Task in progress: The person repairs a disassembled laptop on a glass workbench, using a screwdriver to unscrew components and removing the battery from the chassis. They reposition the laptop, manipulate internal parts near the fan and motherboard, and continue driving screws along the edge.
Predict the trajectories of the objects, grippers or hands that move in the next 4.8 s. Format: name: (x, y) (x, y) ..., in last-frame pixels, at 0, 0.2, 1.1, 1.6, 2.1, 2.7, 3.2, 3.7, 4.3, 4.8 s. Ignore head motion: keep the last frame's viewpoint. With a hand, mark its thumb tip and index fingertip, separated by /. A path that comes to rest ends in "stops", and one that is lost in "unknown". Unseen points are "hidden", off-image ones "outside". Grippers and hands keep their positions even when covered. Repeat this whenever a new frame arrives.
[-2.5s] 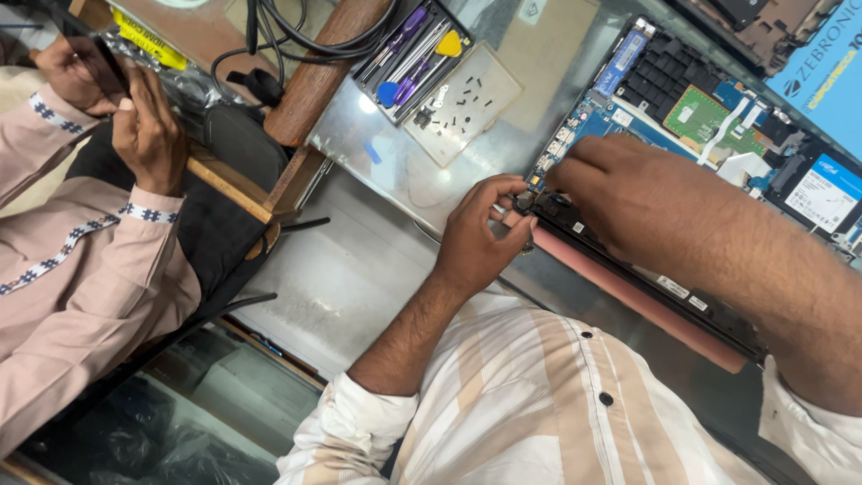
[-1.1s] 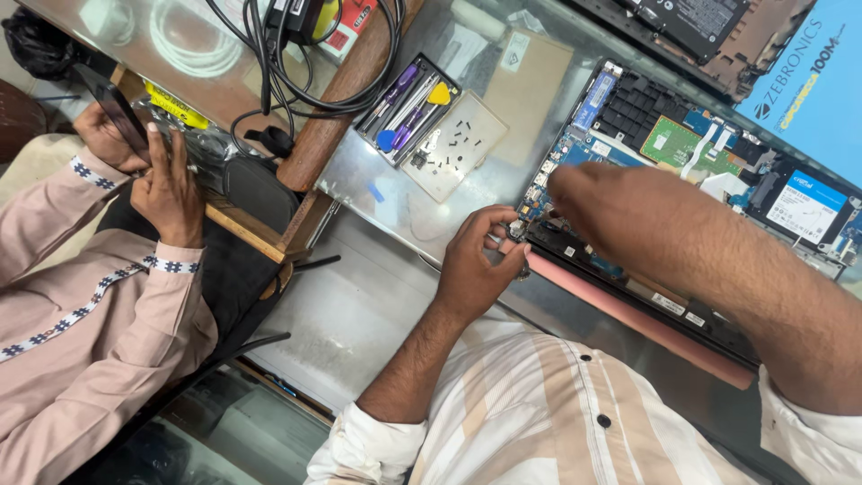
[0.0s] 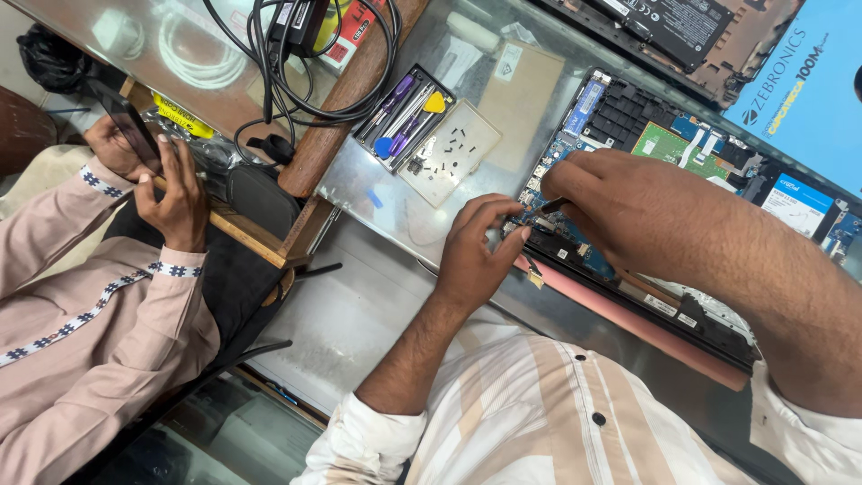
black screwdriver with red cap: (554, 205) (544, 200) (530, 220) (523, 230) (519, 228) hidden hidden hidden hidden hidden
left hand: (523, 233)/(518, 211) (510, 214)/(509, 203) (450, 197)/(445, 177) (506, 249)/(500, 227) (507, 248)/(504, 233) (510, 248)/(503, 232) (504, 235)/(503, 226) stops
right hand: (563, 221)/(555, 198) (556, 219)/(551, 189) (554, 249)/(527, 222) (536, 247)/(522, 222) (522, 239)/(538, 223) (532, 257)/(526, 236) (543, 251)/(538, 232) (527, 259)/(524, 232) (524, 251)/(521, 225) (525, 252)/(528, 224)

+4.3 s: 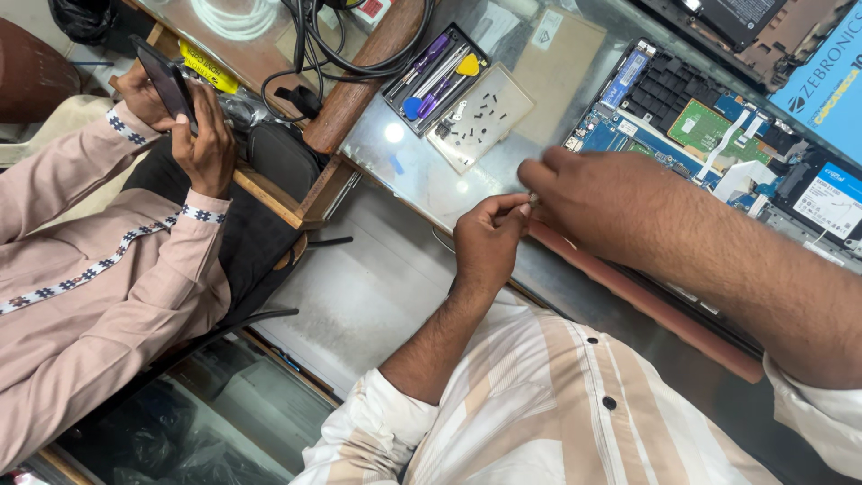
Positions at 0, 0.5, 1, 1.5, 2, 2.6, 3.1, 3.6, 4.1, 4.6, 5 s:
black screwdriver with red cap: hidden hidden hidden hidden hidden hidden hidden hidden (711, 214) (739, 274) (704, 261)
left hand: (525, 204)/(529, 197) (526, 206)/(529, 197) (527, 207)/(530, 197) (527, 204)/(527, 195) (520, 205)/(521, 199) (521, 202)/(523, 197) (529, 208)/(530, 188) (482, 172)/(482, 164) (541, 218)/(551, 185) (533, 209)/(560, 184) (538, 203)/(560, 181)
right hand: (551, 217)/(550, 191) (552, 219)/(557, 190) (554, 213)/(558, 186) (547, 209)/(546, 185) (547, 220)/(547, 184) (555, 213)/(553, 188) (580, 207)/(570, 183) (630, 191)/(588, 165) (703, 225)/(706, 209) (756, 262)/(751, 257) (722, 262)/(724, 255)

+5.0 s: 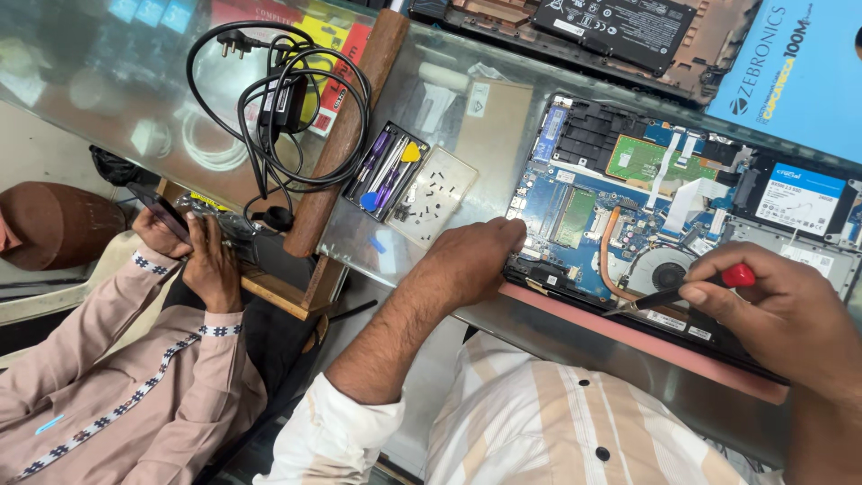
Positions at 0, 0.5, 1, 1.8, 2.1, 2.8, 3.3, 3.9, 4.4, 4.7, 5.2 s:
black screwdriver with red cap: (677, 294) (670, 281) (526, 271) (743, 269) (786, 313) outside outside outside outside stops
left hand: (498, 268)/(513, 243) (496, 278)/(510, 246) (506, 283)/(510, 253) (460, 297)/(450, 263) (525, 305)/(522, 284) (724, 379)/(758, 364) (718, 378)/(748, 367) stops
right hand: (694, 293)/(696, 284) (678, 256)/(667, 267) (521, 285)/(524, 266) (720, 286)/(711, 259) unknown

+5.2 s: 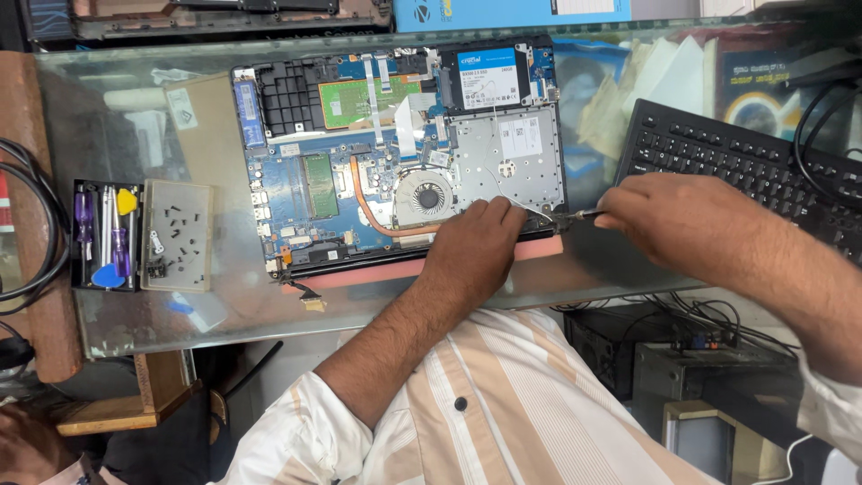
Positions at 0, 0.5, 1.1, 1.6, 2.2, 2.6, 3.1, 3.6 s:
right hand: (615, 229)/(609, 211) (652, 187)/(639, 223) (626, 232)/(613, 213) (613, 222)/(610, 199) (604, 232)/(599, 203) (607, 227)/(606, 207) (603, 225)/(602, 194) (601, 215)/(595, 185)

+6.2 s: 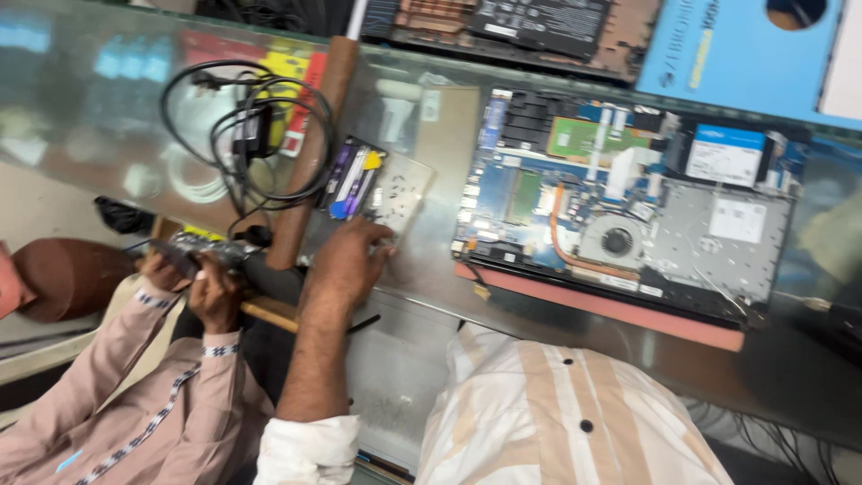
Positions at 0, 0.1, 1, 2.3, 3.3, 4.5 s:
black screwdriver with red cap: hidden hidden (831, 358) (821, 338) (827, 338) (810, 336)
left hand: (391, 249)/(389, 233) (393, 246)/(389, 228) (553, 276)/(549, 258) (722, 344)/(739, 326) (732, 351)/(748, 325) (740, 340)/(755, 327)

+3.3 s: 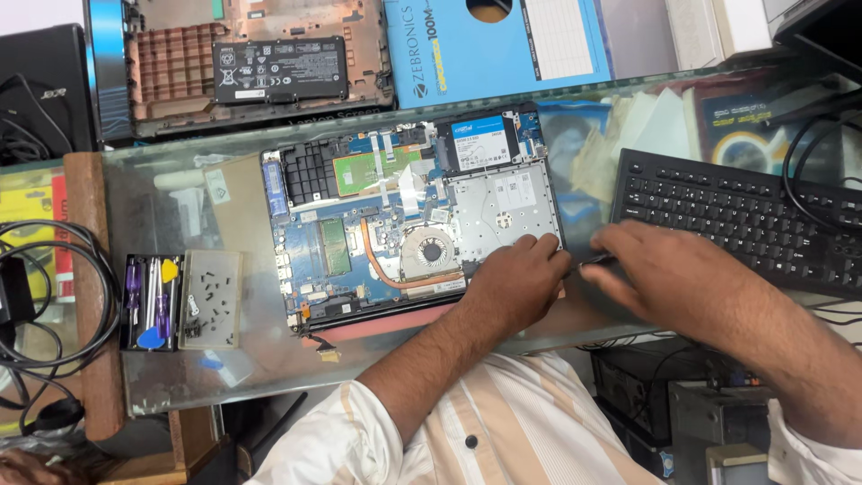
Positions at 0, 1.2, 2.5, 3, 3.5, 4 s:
black screwdriver with red cap: (602, 259) (590, 263) hidden (580, 264) stops
left hand: (559, 295)/(558, 269) (560, 283)/(565, 267) (218, 331)/(210, 328) (449, 289)/(437, 259) (559, 289)/(543, 255) (564, 291)/(544, 254)

